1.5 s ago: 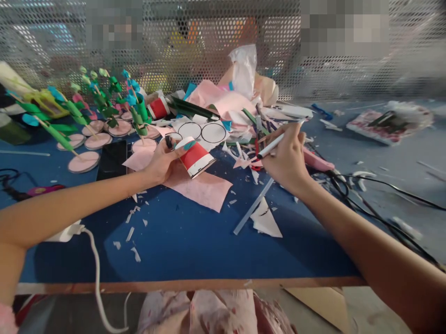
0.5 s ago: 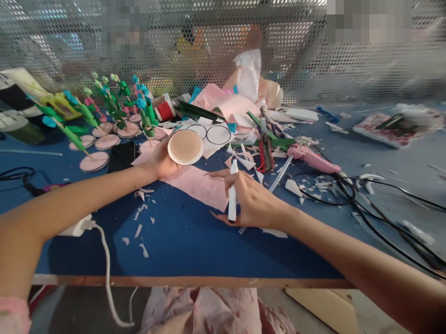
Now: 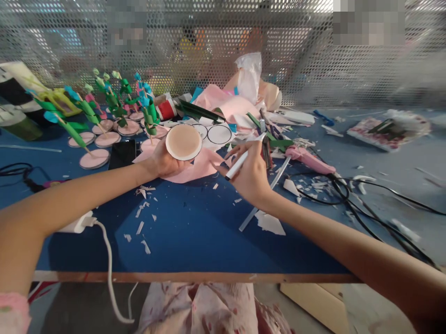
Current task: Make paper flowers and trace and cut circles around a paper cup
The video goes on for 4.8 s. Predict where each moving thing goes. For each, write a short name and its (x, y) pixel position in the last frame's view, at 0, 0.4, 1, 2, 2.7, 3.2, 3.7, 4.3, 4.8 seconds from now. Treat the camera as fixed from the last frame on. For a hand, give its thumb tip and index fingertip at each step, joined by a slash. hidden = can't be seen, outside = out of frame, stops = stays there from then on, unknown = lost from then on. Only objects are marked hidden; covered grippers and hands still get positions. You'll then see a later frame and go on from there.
red and white paper cup: (183, 143) (185, 140) (197, 152) (218, 179) stops
white marker pen: (242, 160) (219, 192) (259, 153) (268, 171) (261, 180) (259, 183) (260, 181) (257, 180) (279, 241)
pink paper strip: (187, 170) (185, 170) (170, 164) stops
left hand: (178, 130)/(187, 133) (177, 130)/(186, 133) (186, 133)/(193, 137) (213, 194)/(200, 163) (207, 202)/(206, 169) (205, 200)/(205, 171) (206, 195)/(202, 165) (217, 190)/(202, 159) (217, 191)/(200, 160)
right hand: (215, 164)/(237, 157) (202, 197)/(210, 186) (244, 150)/(251, 150) (235, 180)/(258, 169) (227, 195)/(254, 182) (225, 193)/(250, 184) (224, 190)/(251, 182) (222, 189)/(246, 181) (254, 238)/(244, 235)

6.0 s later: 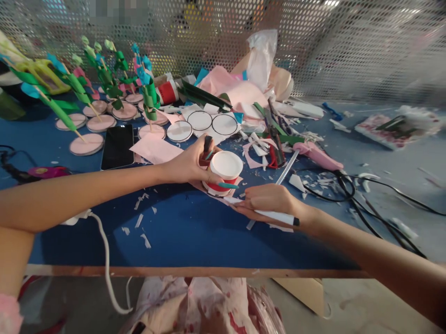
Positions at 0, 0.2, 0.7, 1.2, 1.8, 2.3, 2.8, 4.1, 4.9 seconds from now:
white marker pen: (268, 214) (273, 196) (269, 169) (257, 156) (254, 147) (273, 167) (253, 145) (238, 135) (273, 201)
right hand: (237, 207)/(249, 217) (244, 198)/(258, 206) (244, 172)/(264, 178) (236, 161)/(253, 165) (231, 153)/(250, 158) (240, 167)/(263, 175) (231, 153)/(248, 156) (219, 150)/(231, 149) (244, 190)/(264, 209)

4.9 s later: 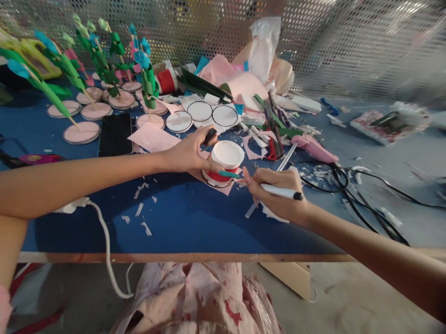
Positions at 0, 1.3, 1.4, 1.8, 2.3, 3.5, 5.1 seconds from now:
white marker pen: (273, 189) (198, 207) (195, 200) (198, 214) (268, 195) (249, 131) hidden
right hand: (245, 178)/(264, 197) (195, 185)/(195, 192) (195, 181)/(195, 188) (196, 189)/(196, 200) (235, 185)/(255, 203) (228, 146)/(245, 147) unknown

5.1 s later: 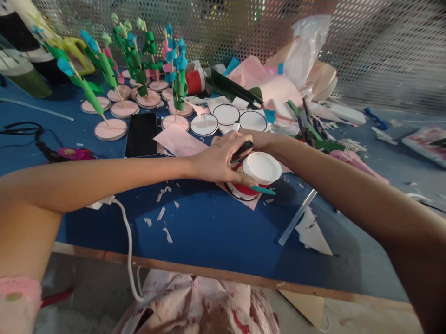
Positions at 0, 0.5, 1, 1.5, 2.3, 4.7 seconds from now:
red and white paper cup: (256, 174) (257, 175) (257, 176) (235, 131) (233, 149) (238, 157)
white marker pen: hidden hidden (264, 132) (284, 171) (313, 165) (269, 151)
black marker cap: (243, 148) (244, 150) (243, 148) (212, 101) (219, 122) (220, 132)
pink paper strip: (194, 148) (194, 148) (194, 148) (194, 148) (231, 169) (231, 174)
left hand: (258, 190)/(241, 158) (255, 193)/(242, 157) (259, 193)/(241, 156) (246, 112)/(209, 110) (236, 154)/(216, 130) (217, 172)/(230, 136)

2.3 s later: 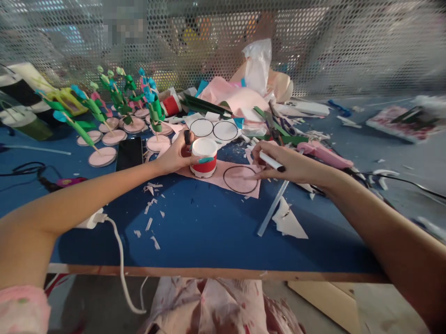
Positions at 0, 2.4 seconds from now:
red and white paper cup: (203, 158) (210, 164)
white marker pen: (270, 161) (229, 155)
black marker cap: (187, 138) (195, 145)
left hand: (205, 162)/(189, 144) (198, 180)/(205, 147)
right hand: (248, 178)/(258, 164) (212, 166)/(223, 161)

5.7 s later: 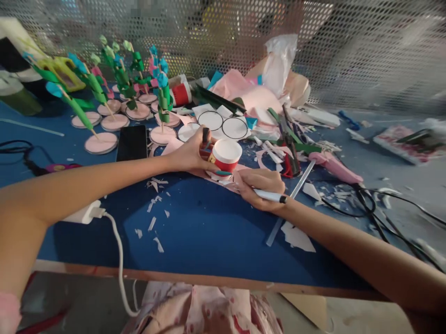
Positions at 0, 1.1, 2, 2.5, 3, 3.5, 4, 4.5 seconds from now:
white marker pen: (263, 194) (265, 180) (255, 148) (248, 141) (242, 128) (234, 123) (238, 125) (269, 152)
right hand: (234, 180)/(248, 195) (241, 174)/(259, 186) (235, 145)/(245, 152) (234, 141)/(243, 147) (226, 134)/(235, 139) (217, 132)/(225, 136) (219, 133)/(228, 138) (245, 146)/(258, 160)

